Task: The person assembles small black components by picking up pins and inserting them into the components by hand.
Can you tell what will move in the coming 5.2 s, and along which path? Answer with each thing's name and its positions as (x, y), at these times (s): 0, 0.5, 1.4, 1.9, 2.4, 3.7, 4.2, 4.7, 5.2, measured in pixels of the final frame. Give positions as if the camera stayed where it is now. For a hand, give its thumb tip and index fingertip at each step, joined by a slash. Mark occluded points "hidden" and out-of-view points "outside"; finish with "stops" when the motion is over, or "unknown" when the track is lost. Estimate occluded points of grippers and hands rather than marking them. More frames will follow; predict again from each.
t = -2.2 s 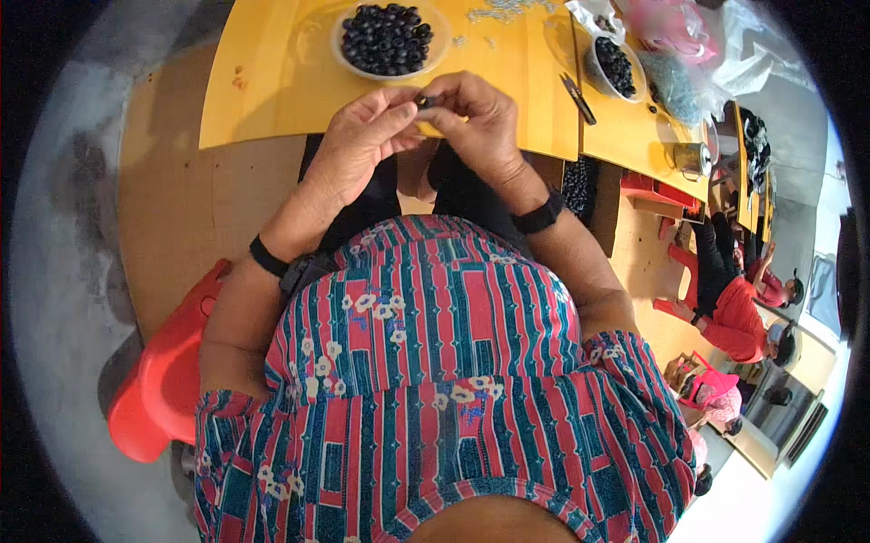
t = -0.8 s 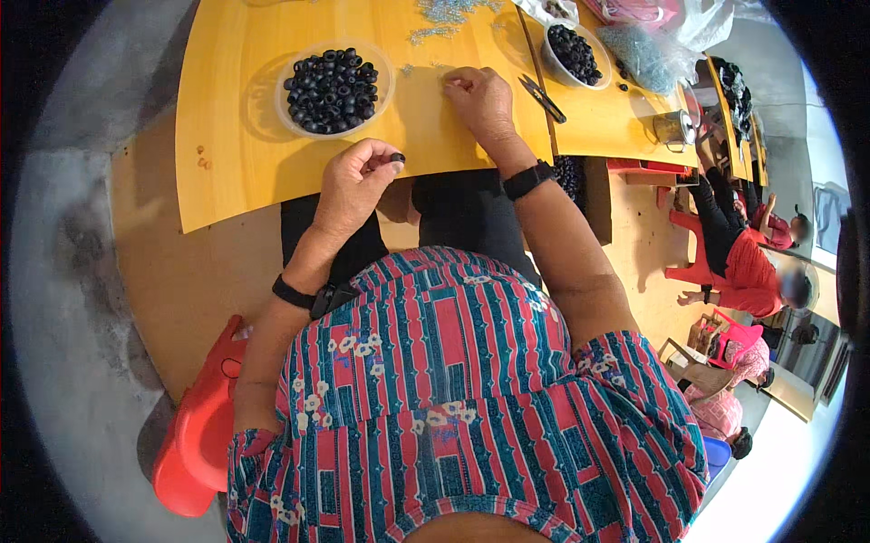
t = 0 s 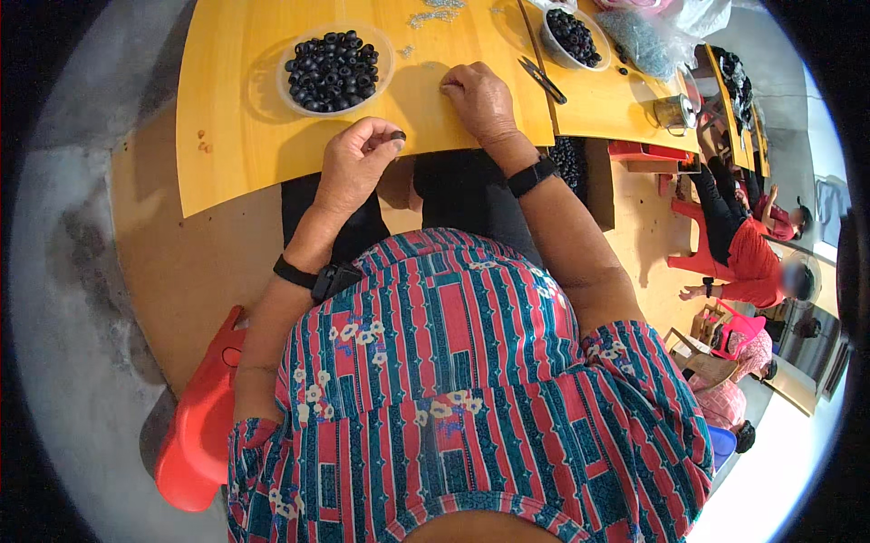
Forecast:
black plastic component shell: (397, 136) (396, 134) (396, 128) (393, 130) (398, 141) (402, 146) (397, 138) (395, 158) (397, 159)
small silver metal pin: hidden hidden (426, 105) (426, 110) (415, 138) (407, 144) (404, 139) (398, 157) hidden
left hand: (398, 144)/(397, 139) (397, 141)/(396, 136) (398, 135)/(396, 129) (395, 139)/(393, 133) (398, 149)/(397, 139) (396, 152)/(402, 140) (395, 147)/(401, 132) (391, 167)/(394, 155) (394, 166)/(397, 155)
right hand: (446, 88)/(448, 86) (448, 97)/(454, 95) (429, 112)/(428, 96) (429, 113)/(426, 107) (422, 140)/(419, 127) (415, 143)/(405, 135) (412, 138)/(402, 132) (404, 128)/(397, 124) (400, 58)/(395, 51)

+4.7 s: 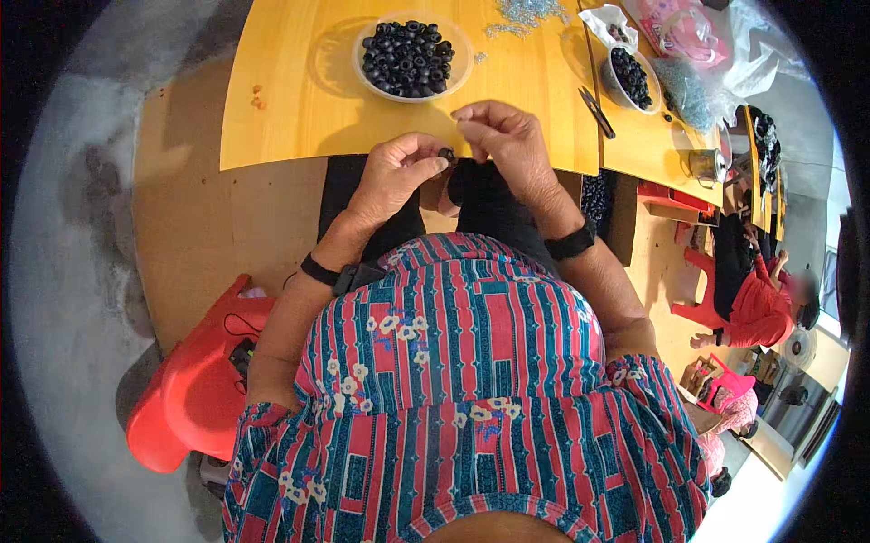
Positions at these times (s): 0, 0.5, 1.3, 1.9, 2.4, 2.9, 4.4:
black plastic component shell: (446, 155) (448, 155) (450, 155) (451, 155) (446, 153) (436, 140) (443, 147)
small black plastic insert: hidden hidden hidden hidden hidden (473, 132) (459, 146)
right hand: (463, 127)/(456, 121) (470, 59)/(466, 52) (451, 54)/(465, 50) (448, 55)/(463, 54) (451, 50)/(462, 43) (479, 136)/(479, 127) (459, 155)/(454, 143)

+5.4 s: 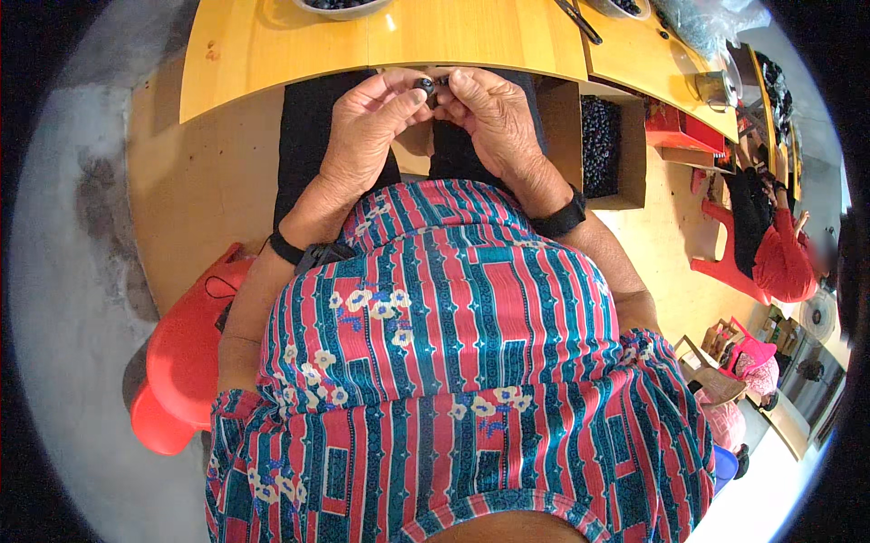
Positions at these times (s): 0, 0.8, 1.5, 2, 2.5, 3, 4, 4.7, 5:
black plastic component shell: (424, 87) (425, 87) (433, 96) (436, 97) (437, 98) (437, 101) (433, 100) (428, 97) (427, 95)
left hand: (412, 95)/(423, 83) (414, 96)/(424, 79) (428, 107)/(432, 93) (430, 110)/(432, 94) (431, 109)/(429, 101) (434, 112)/(432, 102) (433, 111)/(429, 103) (428, 105)/(428, 96) (427, 104)/(428, 96)
right hand: (459, 78)/(432, 78) (453, 78)/(443, 92) (462, 78)/(453, 93) (461, 79)/(451, 90) (458, 86)/(453, 92) (451, 92)/(447, 95) (448, 93)/(448, 94) (449, 98)/(451, 94) (450, 100)/(446, 95)

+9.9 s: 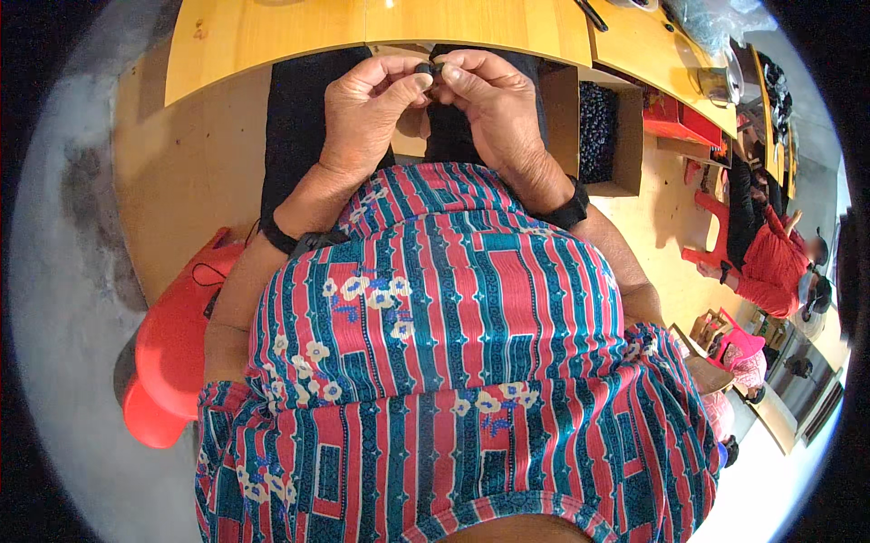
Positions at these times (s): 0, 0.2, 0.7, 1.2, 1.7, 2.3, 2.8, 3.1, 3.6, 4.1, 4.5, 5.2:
black plastic component shell: (424, 71) (426, 70) (428, 68) (424, 66) (424, 70) (425, 72) (425, 72) (426, 73) (433, 80) (435, 80) (434, 80) (427, 88)
left hand: (425, 80)/(428, 69) (425, 80)/(428, 68) (426, 77)/(429, 67) (420, 72)/(425, 65) (423, 79)/(426, 69) (421, 80)/(425, 69) (418, 79)/(423, 68) (423, 82)/(425, 71) (426, 92)/(429, 83) (429, 90)/(431, 71) (429, 91)/(429, 71) (413, 73)/(427, 87)
right hand: (451, 67)/(443, 70) (449, 72)/(447, 69) (449, 73)/(450, 63) (441, 76)/(446, 70) (450, 77)/(445, 72) (455, 79)/(452, 67) (455, 79)/(451, 67) (456, 81)/(454, 69) (453, 85)/(453, 82) (458, 75)/(436, 90) (462, 74)/(437, 96) (432, 103)/(430, 64)

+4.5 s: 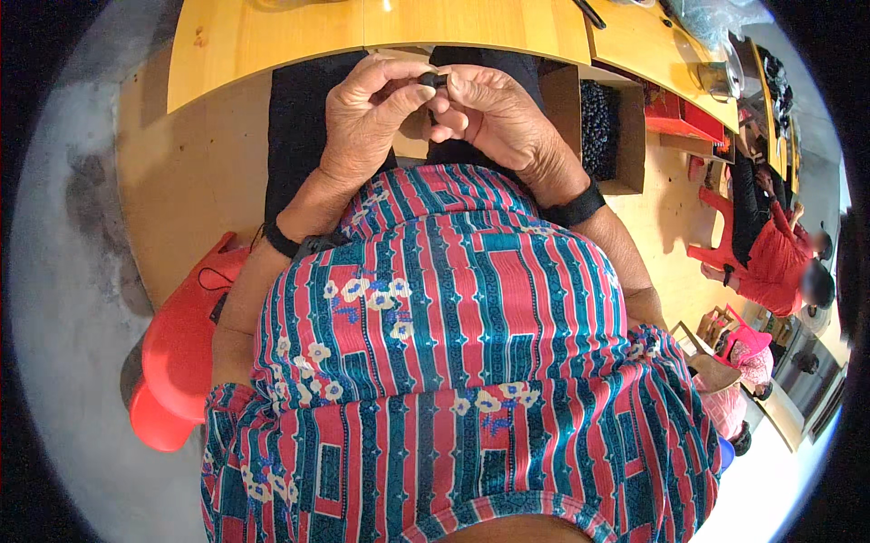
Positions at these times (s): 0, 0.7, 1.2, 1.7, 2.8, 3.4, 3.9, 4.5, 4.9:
black plastic component shell: (431, 81) (424, 90) (426, 88) (429, 87) (430, 92) (431, 96) (537, 14) hidden hidden
left hand: (426, 93)/(426, 73) (410, 75)/(424, 89) (412, 75)/(423, 98) (416, 75)/(420, 96) (420, 87)/(427, 106) (449, 109)/(441, 96) (425, 107)/(434, 93) (410, 102)/(423, 89) (437, 109)/(450, 97)
right hand: (458, 75)/(434, 98) (430, 105)/(426, 66) (428, 105)/(429, 76) (429, 97)/(435, 89) (432, 108)/(429, 76) (433, 110)/(428, 87) (541, 24)/(525, 28) outside outside

